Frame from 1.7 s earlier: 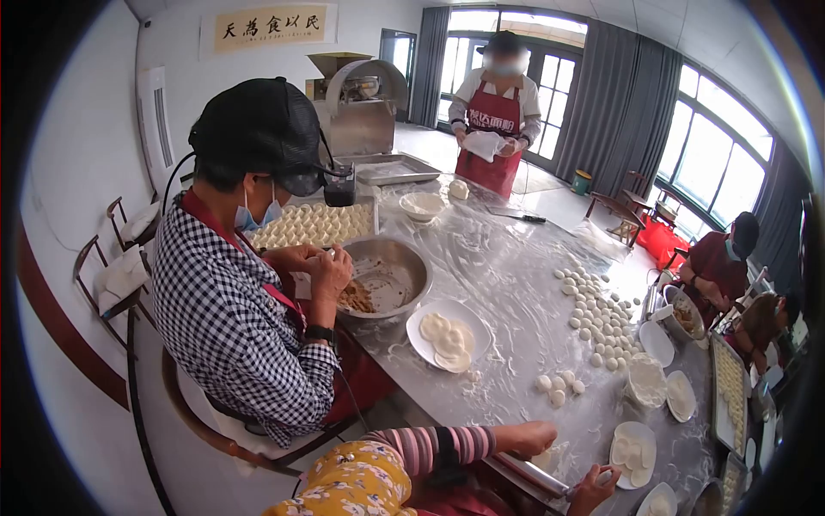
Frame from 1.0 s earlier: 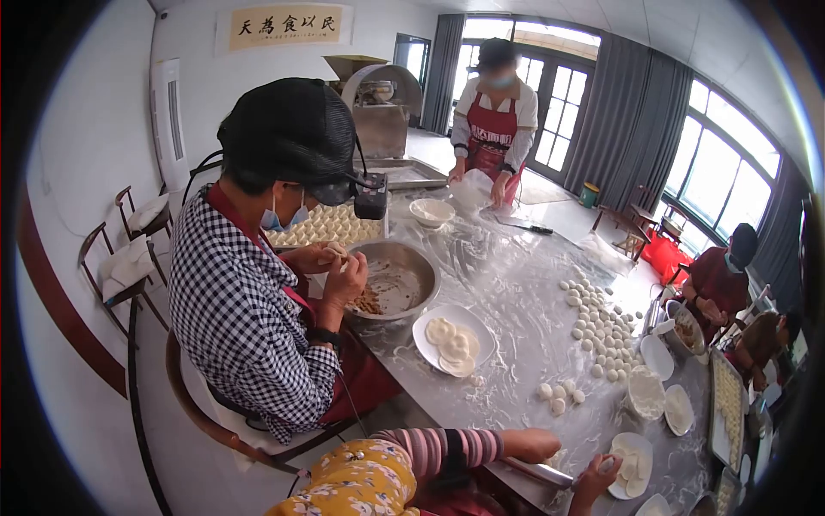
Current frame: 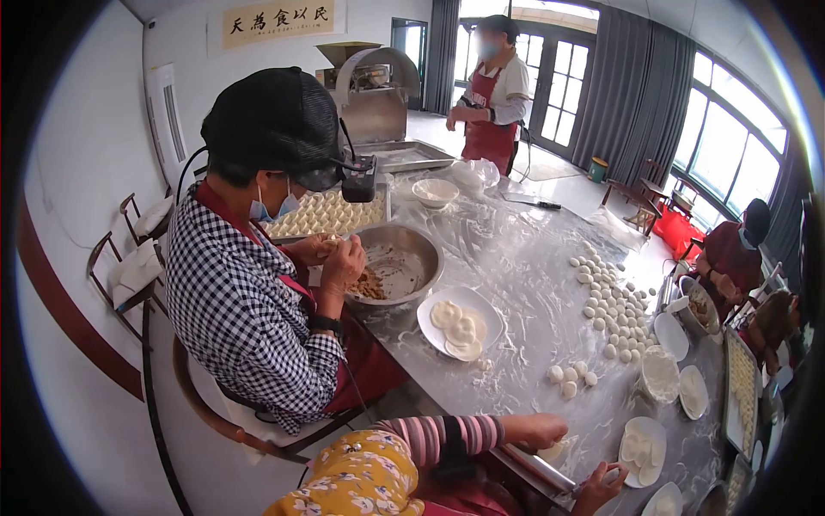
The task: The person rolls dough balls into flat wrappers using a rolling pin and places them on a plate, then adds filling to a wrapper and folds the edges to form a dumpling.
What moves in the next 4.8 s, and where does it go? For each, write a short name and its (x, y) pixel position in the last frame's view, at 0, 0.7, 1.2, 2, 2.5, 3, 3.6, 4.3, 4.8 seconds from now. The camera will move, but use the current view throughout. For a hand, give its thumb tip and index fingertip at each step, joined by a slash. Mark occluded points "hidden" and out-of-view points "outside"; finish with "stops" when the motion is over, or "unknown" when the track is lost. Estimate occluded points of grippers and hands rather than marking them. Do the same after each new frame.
metal rolling pin with handle: (547, 470) (548, 459) (545, 469) (554, 451) (556, 457) (552, 469) (548, 467) (556, 446) (556, 444)
round dough wrapper: (554, 453) (558, 446) (548, 452) (547, 438) (547, 442) (543, 450) (544, 447) (551, 437) (550, 434)
right hand: (607, 463)/(610, 468) (609, 448)/(614, 451) (603, 462)/(609, 465) (613, 430)/(621, 432) (609, 437)/(618, 441) (599, 454)/(612, 455) (601, 465)/(609, 469) (612, 425)/(620, 428) (613, 419)/(623, 421)

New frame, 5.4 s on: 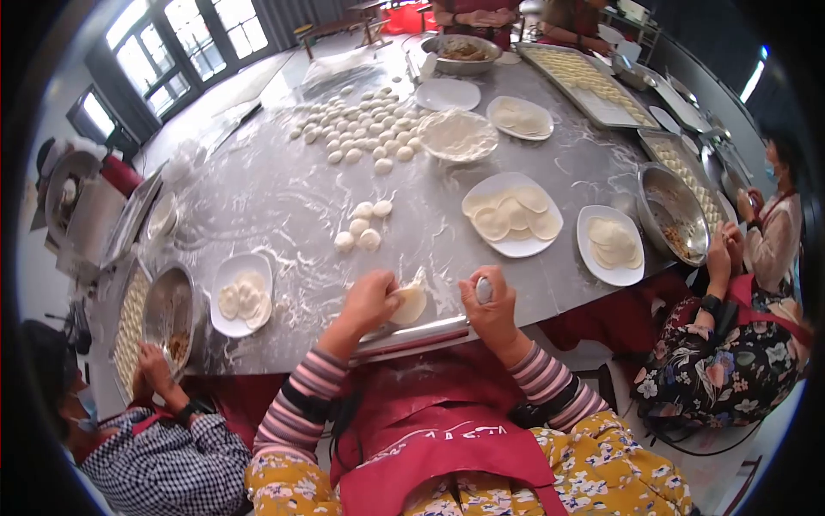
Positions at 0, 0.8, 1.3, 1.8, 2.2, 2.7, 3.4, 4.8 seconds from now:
metal rolling pin with handle: (415, 335) (423, 338) (407, 341) (403, 340) (403, 311) (402, 316) (420, 339) (410, 312)
round dough wrapper: (407, 303) (520, 235) stops
dough ball / wrapper: (344, 241) (344, 241) (344, 241) (385, 285) (411, 288) (410, 294) (410, 304) (418, 286)
left hand: (397, 295)/(389, 292) (412, 227)/(411, 223) (323, 240)/(321, 239) (383, 277)/(380, 271) (400, 288)/(398, 288) (410, 291)/(404, 291) (405, 299)/(401, 294) (412, 293)/(406, 293)
right hand: (465, 281)/(477, 277) (463, 293)/(478, 283) (463, 288)/(477, 284) (463, 281)/(476, 278) (437, 239)/(448, 234) (433, 246)/(441, 226) (457, 278)/(470, 266) (438, 239)/(450, 231)

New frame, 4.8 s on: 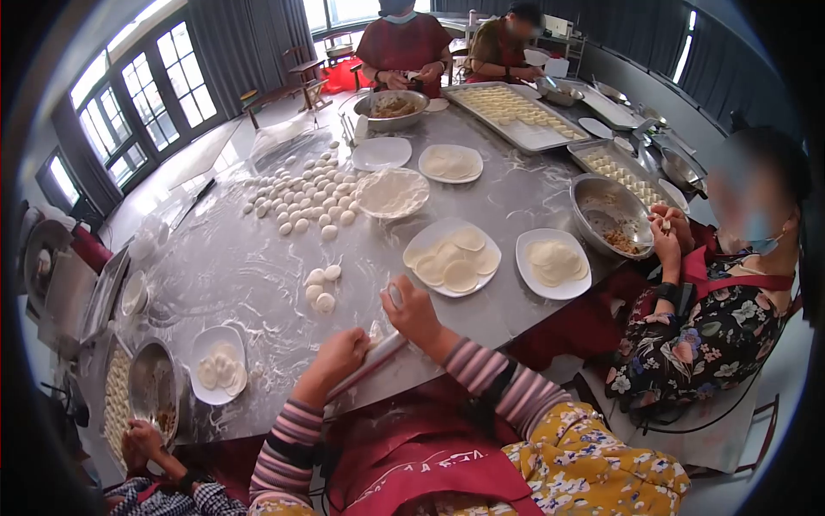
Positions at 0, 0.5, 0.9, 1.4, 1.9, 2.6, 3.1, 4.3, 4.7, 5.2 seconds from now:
metal rolling pin with handle: (369, 362) (370, 372) (371, 389) (365, 366) (361, 358) (369, 377) (365, 362) (390, 379) (378, 381) (373, 380)
dough ball / wrapper: (374, 338) (372, 355) (369, 345) (377, 342) (374, 332) (378, 350) (369, 345) (457, 263) stops
left hand: (369, 346)/(365, 347) (363, 351)/(364, 349) (358, 339)/(356, 338) (361, 341)/(359, 340) (365, 334)/(362, 334) (366, 341)/(364, 338) (358, 340)/(355, 340) (377, 367)/(370, 361) (380, 372)/(366, 376) (391, 387)/(367, 378)
right hand: (382, 294)/(391, 285) (395, 309)/(405, 301) (415, 337)/(423, 331) (390, 298)/(397, 290) (375, 285)/(383, 279) (403, 317)/(412, 309) (386, 294)/(396, 286) (408, 334)/(419, 327) (406, 327)/(417, 321) (406, 324)/(415, 318)

